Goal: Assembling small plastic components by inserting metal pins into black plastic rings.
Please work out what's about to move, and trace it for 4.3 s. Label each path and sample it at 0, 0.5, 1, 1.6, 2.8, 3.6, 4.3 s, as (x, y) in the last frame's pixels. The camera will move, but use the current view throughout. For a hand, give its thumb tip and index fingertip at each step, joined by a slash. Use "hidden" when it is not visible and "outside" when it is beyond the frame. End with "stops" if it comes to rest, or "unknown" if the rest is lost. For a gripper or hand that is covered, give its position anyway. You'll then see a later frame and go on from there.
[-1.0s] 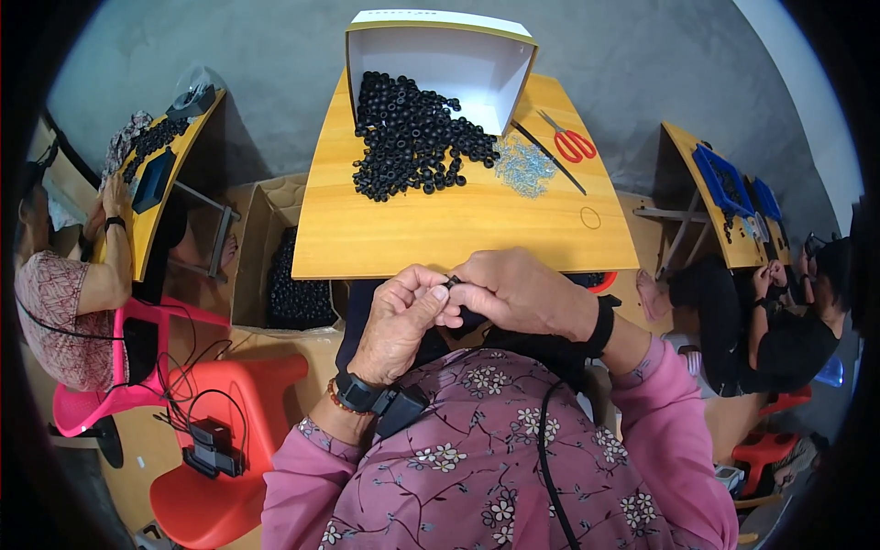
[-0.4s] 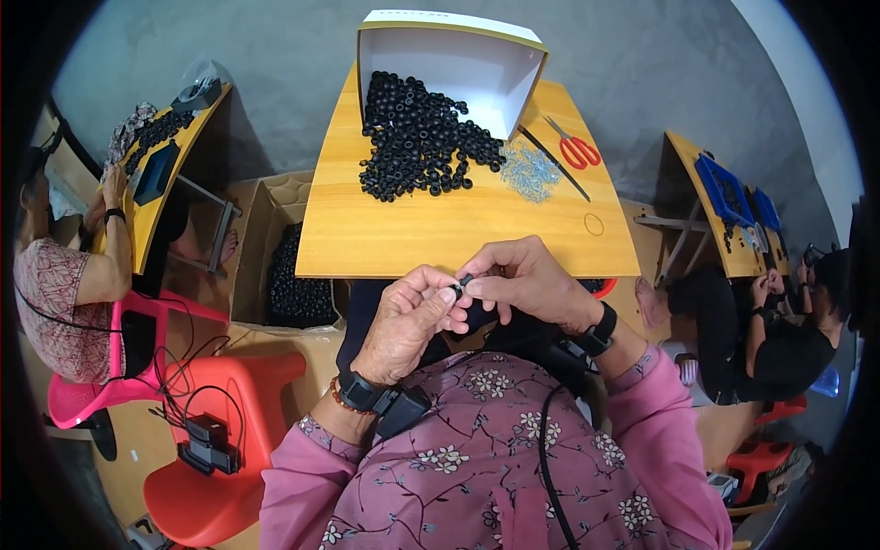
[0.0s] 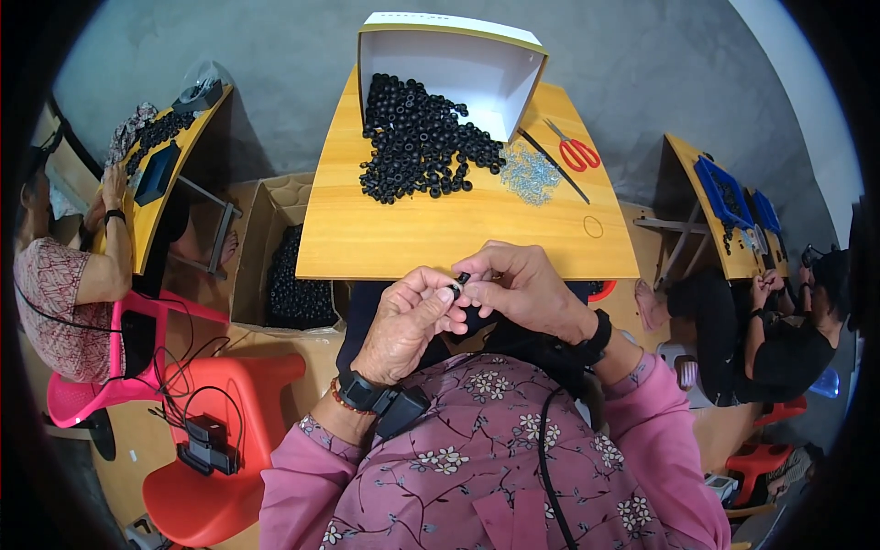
right hand: (469, 285)/(457, 278) (475, 276)/(463, 268) (469, 279)/(462, 277) (464, 285)/(461, 281) (469, 290)/(457, 278) (466, 290)/(452, 285) (451, 315)/(453, 288)

